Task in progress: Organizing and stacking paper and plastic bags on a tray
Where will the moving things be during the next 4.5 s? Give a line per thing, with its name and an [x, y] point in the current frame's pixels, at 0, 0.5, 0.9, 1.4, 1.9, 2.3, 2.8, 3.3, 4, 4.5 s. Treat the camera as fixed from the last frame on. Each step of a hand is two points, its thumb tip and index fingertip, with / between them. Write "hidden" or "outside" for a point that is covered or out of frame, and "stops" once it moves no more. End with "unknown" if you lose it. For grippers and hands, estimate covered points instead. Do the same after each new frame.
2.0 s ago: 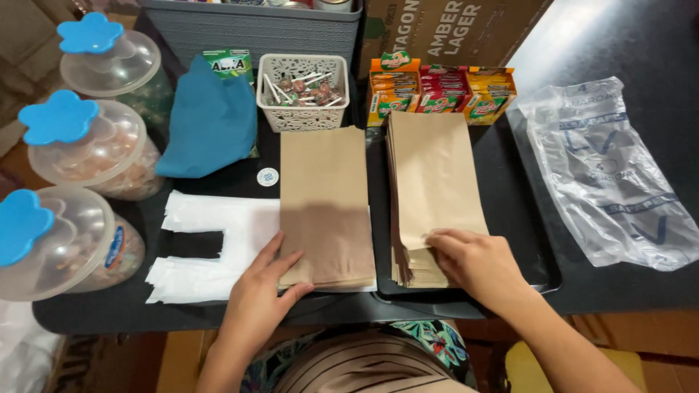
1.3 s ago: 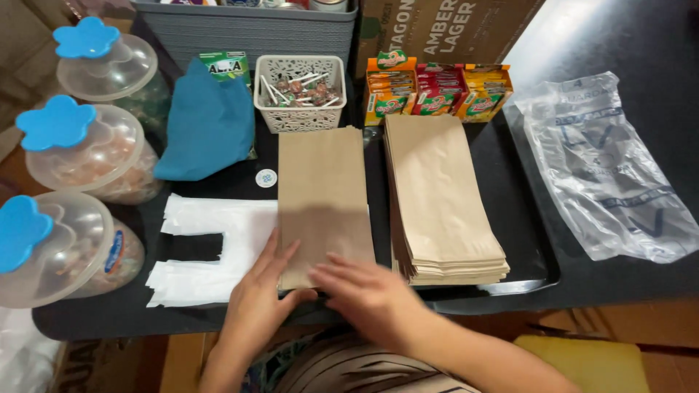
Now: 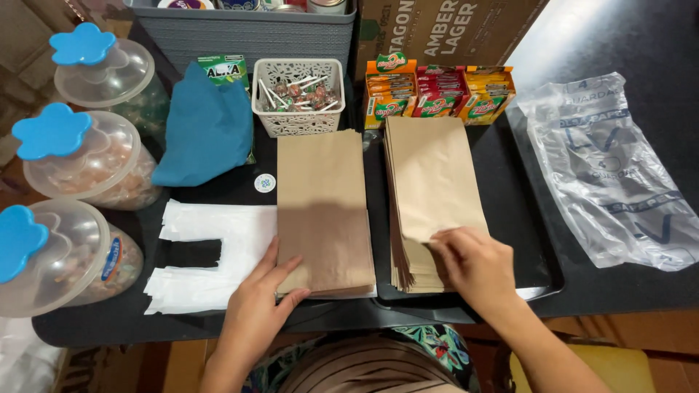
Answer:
brown paper bag: [435, 182] [322, 217] [312, 214] [312, 214] [312, 214] hidden hidden hidden hidden hidden
brown paper bag: hidden [439, 193] [439, 193] [437, 188] [382, 197] [326, 208] [325, 209] [325, 209] hidden hidden
brown paper bag: hidden hidden hidden hidden [446, 198] [446, 198] [446, 198] [442, 185] [325, 210] [324, 208]
left hand: [306, 291]/[299, 258] [299, 294]/[268, 226] [306, 294]/[297, 257] [307, 294]/[298, 256] [311, 295]/[295, 254] [307, 297]/[298, 249] [309, 291]/[300, 257] [308, 291]/[301, 257] [310, 293]/[275, 229] [309, 292]/[302, 256]
right hand: [432, 242]/[437, 244] [307, 297]/[296, 280] [392, 270]/[375, 252] [432, 265]/[422, 258] [367, 272]/[363, 265] [301, 291]/[307, 281] [433, 261]/[433, 256] [435, 252]/[435, 252] [308, 290]/[303, 277] [433, 265]/[425, 244]

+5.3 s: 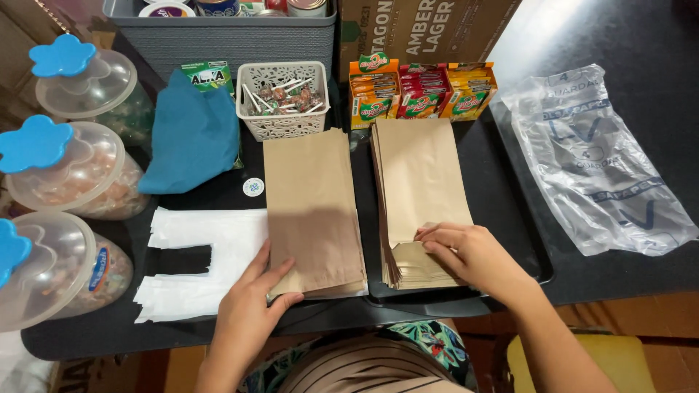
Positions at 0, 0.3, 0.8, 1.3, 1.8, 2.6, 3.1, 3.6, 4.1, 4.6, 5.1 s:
brown paper bag: [423, 183] [420, 181] [309, 207] [307, 210] [307, 210] hidden hidden hidden hidden hidden hidden
brown paper bag: hidden hidden [426, 194] [423, 184] [382, 174] [313, 210] [313, 210] [313, 210] hidden hidden hidden
brown paper bag: hidden hidden hidden hidden [423, 195] [423, 195] [422, 189] [349, 209] [310, 213] stops
brown paper bag: hidden hidden hidden hidden hidden hidden hidden [435, 196] [435, 196] [435, 196] [447, 184]
left hand: [300, 295]/[292, 261] [301, 296]/[291, 259] [298, 294]/[291, 256] [300, 295]/[291, 259] [299, 295]/[283, 255] [300, 295]/[287, 257] [303, 296]/[287, 258] [298, 294]/[269, 243] [295, 303]/[285, 249] [449, 286]/[451, 221] [458, 267]/[447, 199]
right hand: [425, 248]/[420, 246] [434, 244]/[414, 224] [300, 301]/[290, 269] [420, 255]/[406, 243] [381, 258]/[362, 239] [404, 269]/[399, 243] [412, 257]/[402, 251] [330, 290]/[319, 275] [435, 267]/[434, 248] [463, 271]/[468, 231] [470, 250]/[483, 214]

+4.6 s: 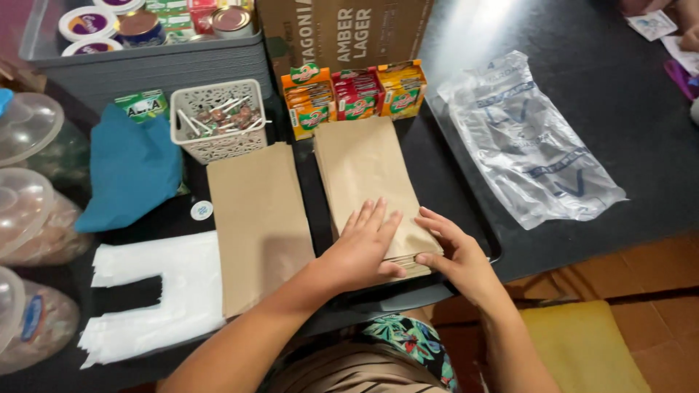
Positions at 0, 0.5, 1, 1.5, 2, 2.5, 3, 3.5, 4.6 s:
brown paper bag: [372, 183] [372, 180] [341, 200] [254, 225] [243, 218] [243, 218] [243, 218] hidden hidden
brown paper bag: hidden hidden hidden [365, 186] [365, 186] [366, 178] [311, 218] [258, 222] [258, 222]
left hand: [403, 278]/[399, 215] [407, 259]/[391, 194] [367, 245]/[380, 229] [255, 323]/[287, 269] [390, 251]/[402, 214] [398, 257]/[391, 194] [309, 280]/[334, 251] [291, 273]/[309, 252] [393, 255]/[401, 207]
right hand: [414, 261]/[414, 222] [420, 240]/[429, 204] [412, 244]/[424, 200] [413, 243]/[417, 209] [414, 252]/[416, 207] [412, 234]/[428, 200] [409, 240]/[407, 214] [402, 250]/[407, 210] [407, 241]/[422, 203]

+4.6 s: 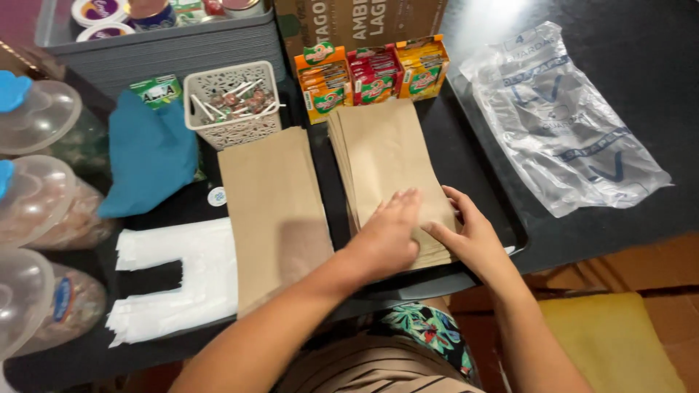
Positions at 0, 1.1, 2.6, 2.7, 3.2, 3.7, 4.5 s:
brown paper bag: [391, 169] [277, 210] [277, 210] [277, 210] [277, 210] hidden hidden
brown paper bag: hidden [383, 174] [388, 172] [389, 172] [383, 164] [295, 221] [276, 206]
left hand: [410, 243]/[420, 193] [401, 249]/[426, 211] [409, 237]/[414, 185] [410, 239]/[414, 186] [393, 226]/[413, 189] [289, 287]/[320, 254] [336, 297]/[334, 239]
right hand: [425, 229]/[441, 189] [426, 229]/[441, 189] [457, 250]/[453, 179] [457, 247]/[454, 178] [419, 230]/[444, 184] [428, 228]/[436, 190] [428, 225]/[435, 190]

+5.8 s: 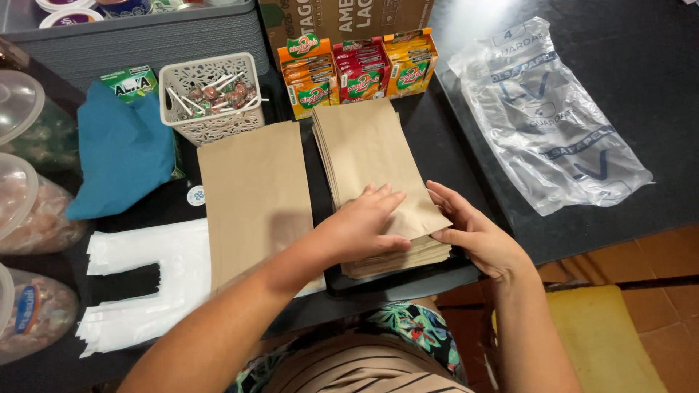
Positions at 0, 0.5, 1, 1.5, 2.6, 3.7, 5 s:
brown paper bag: [375, 167] [372, 163] [233, 165] [258, 209] [258, 209] hidden hidden
brown paper bag: hidden hidden [375, 181] [375, 181] [374, 170] [255, 212] [255, 203]
left hand: [409, 245]/[406, 195] [386, 210]/[404, 194] [218, 266]/[235, 224] [289, 290]/[288, 261] [402, 250]/[403, 208] [244, 300]/[274, 257] [411, 259]/[410, 196]
right hand: [432, 240]/[429, 185] [433, 230]/[432, 187] [421, 241]/[416, 195] [424, 238]/[429, 184] [438, 243]/[439, 195] [430, 233]/[422, 198] [440, 243]/[437, 186]

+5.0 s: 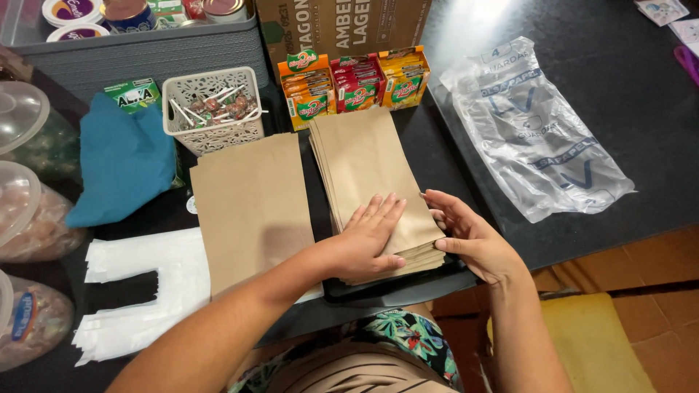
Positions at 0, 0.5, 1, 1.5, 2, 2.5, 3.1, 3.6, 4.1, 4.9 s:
brown paper bag: [370, 175] [372, 173] [295, 207] [254, 211] [254, 211] [254, 211] [254, 211] [254, 211] hidden hidden
brown paper bag: hidden hidden [368, 185] [368, 185] [368, 185] [368, 185] [364, 174] [279, 212] [253, 211] [253, 211]
left hand: [406, 266]/[405, 204] [407, 257]/[404, 203] [295, 277]/[322, 248] [326, 259]/[344, 225] [389, 270]/[394, 210] [389, 266]/[394, 205] [385, 244]/[394, 205] [256, 292]/[293, 255] [355, 251]/[381, 221] [401, 263]/[397, 203]
right hand: [434, 250]/[431, 195] [414, 240]/[425, 194] [411, 238]/[425, 195] [411, 239]/[423, 196] [420, 254]/[424, 200] [424, 255]/[425, 196] [407, 239]/[423, 198] [410, 236]/[421, 200] [408, 238]/[421, 199] [423, 251]/[427, 196]

